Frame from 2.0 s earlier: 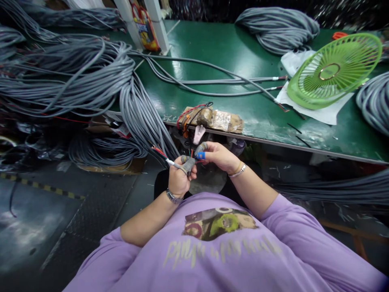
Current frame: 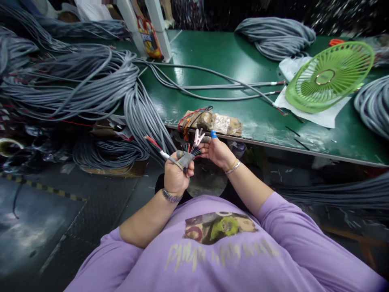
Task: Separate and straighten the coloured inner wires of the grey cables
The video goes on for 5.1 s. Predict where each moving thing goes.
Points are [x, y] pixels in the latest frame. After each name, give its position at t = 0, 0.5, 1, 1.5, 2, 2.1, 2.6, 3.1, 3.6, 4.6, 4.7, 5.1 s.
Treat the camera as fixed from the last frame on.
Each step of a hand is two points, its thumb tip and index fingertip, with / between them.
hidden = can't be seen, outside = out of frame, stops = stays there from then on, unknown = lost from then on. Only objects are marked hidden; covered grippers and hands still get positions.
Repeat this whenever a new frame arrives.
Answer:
grey cable with coloured inner wires: [181, 156] [182, 152] [183, 153] [183, 160] [191, 166] [187, 166] [188, 166] [179, 164] [178, 162] [185, 152] stops
left hand: [192, 154]/[188, 158] [193, 150]/[190, 154] [195, 151]/[191, 156] [194, 159]/[191, 163] [207, 172]/[203, 177] [205, 168]/[201, 175] [204, 167]/[201, 174] [193, 160]/[192, 166] [188, 158]/[188, 163] [198, 151]/[197, 157] [199, 152]/[198, 157] [197, 154]/[195, 159]
right hand: [208, 129]/[200, 143] [206, 127]/[196, 139] [206, 124]/[195, 136] [205, 143]/[198, 152] [194, 161]/[197, 163] [198, 155]/[199, 158] [199, 164]/[202, 164] [195, 156]/[199, 159] [198, 156]/[198, 160] [206, 123]/[195, 137] [206, 123]/[195, 137] [209, 126]/[194, 138]

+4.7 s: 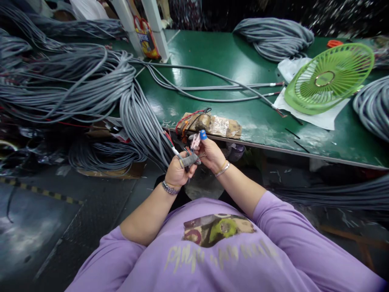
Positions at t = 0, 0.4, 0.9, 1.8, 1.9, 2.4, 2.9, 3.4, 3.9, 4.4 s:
grey cable with coloured inner wires: [183, 156] [181, 158] [181, 156] [176, 159] [176, 159] [180, 156] [180, 156] [179, 165] [182, 167] [183, 167]
left hand: [197, 155]/[196, 161] [195, 158]/[193, 163] [194, 155]/[192, 160] [187, 155]/[187, 160] [187, 155]/[187, 159] [191, 153]/[189, 158] [194, 153]/[191, 158] [191, 162]/[191, 168] [196, 165]/[195, 172] [198, 167]/[196, 173]
right hand: [204, 126]/[193, 139] [207, 129]/[191, 141] [202, 131]/[193, 142] [198, 137]/[192, 141] [199, 135]/[192, 141] [201, 129]/[193, 139] [201, 130]/[192, 139] [197, 148]/[197, 157] [200, 154]/[201, 160] [197, 158]/[200, 160]

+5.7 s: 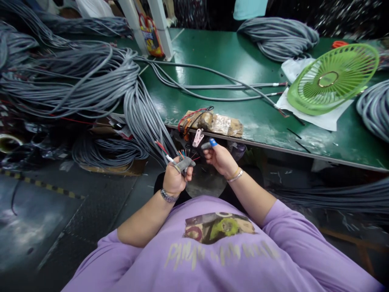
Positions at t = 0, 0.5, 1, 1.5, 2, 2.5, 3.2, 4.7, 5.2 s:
grey cable with coloured inner wires: [179, 160] [181, 152] [182, 154] [179, 153] [183, 153] stops
left hand: [190, 158]/[192, 163] [193, 151]/[194, 156] [194, 154]/[195, 158] [190, 150]/[191, 155] [194, 150]/[194, 156] [189, 151]/[188, 153] [190, 151]/[189, 152] [189, 147]/[187, 149] [190, 150]/[190, 154]
right hand: [208, 139]/[205, 147] [204, 129]/[197, 141] [207, 127]/[197, 138] [204, 130]/[197, 140] [204, 127]/[195, 137] [204, 127]/[196, 137] [206, 129]/[196, 140] [203, 128]/[195, 138] [202, 127]/[195, 136]

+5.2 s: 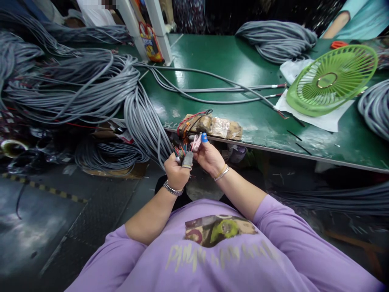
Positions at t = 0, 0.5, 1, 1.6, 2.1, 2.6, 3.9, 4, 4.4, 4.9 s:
grey cable with coloured inner wires: [182, 154] [182, 153] [183, 152] [171, 162] [171, 168] [179, 181] [192, 181] [191, 177] [192, 172] [188, 169]
left hand: [190, 154]/[189, 158] [191, 154]/[189, 158] [192, 152]/[189, 155] [182, 160]/[185, 163] [186, 163]/[188, 167] [196, 176]/[198, 169] [198, 180]/[198, 184] [195, 176]/[196, 180] [198, 171]/[194, 174] [191, 165]/[188, 168]
right hand: [201, 131]/[194, 139] [200, 131]/[194, 139] [202, 131]/[194, 139] [215, 140]/[209, 147] unknown

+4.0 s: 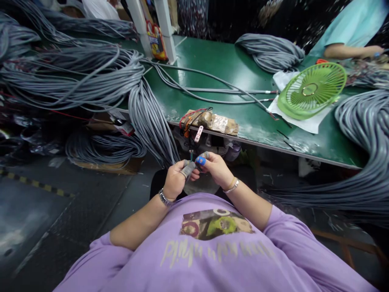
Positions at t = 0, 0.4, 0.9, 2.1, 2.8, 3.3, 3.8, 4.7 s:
grey cable with coloured inner wires: [191, 165] [192, 161] [189, 158] [191, 165] [184, 157] [192, 161] [188, 155] [191, 149]
left hand: [195, 164]/[195, 169] [198, 161]/[193, 164] [192, 155]/[189, 158] [197, 164]/[194, 170] [188, 157]/[185, 163] [196, 160]/[192, 168] [194, 152]/[187, 159] [200, 148]/[193, 154]
right hand: [197, 159]/[200, 162] [196, 155]/[200, 158] [196, 157]/[198, 162] [194, 159]/[198, 160] [202, 152]/[206, 156] [196, 152]/[198, 156] [206, 131]/[198, 141] [205, 122]/[195, 133]

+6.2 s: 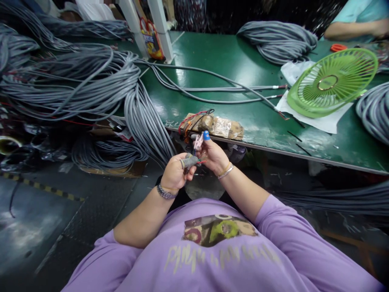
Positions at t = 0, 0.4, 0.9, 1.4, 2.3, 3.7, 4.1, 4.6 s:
grey cable with coloured inner wires: [191, 159] [191, 158] [189, 158] [191, 157] [187, 157] [198, 169] [198, 174] [193, 168]
left hand: [198, 157]/[193, 163] [197, 158]/[194, 163] [195, 158]/[192, 164] [197, 157]/[194, 162] [191, 153]/[188, 160] [203, 168]/[201, 172] [206, 177]/[202, 183] [196, 167]/[198, 171]
right hand: [205, 127]/[198, 140] [206, 129]/[197, 139] [204, 132]/[197, 140] [206, 127]/[197, 139] [203, 131]/[195, 141] [202, 162]/[204, 162] [199, 169]/[203, 170] [202, 164]/[205, 167]

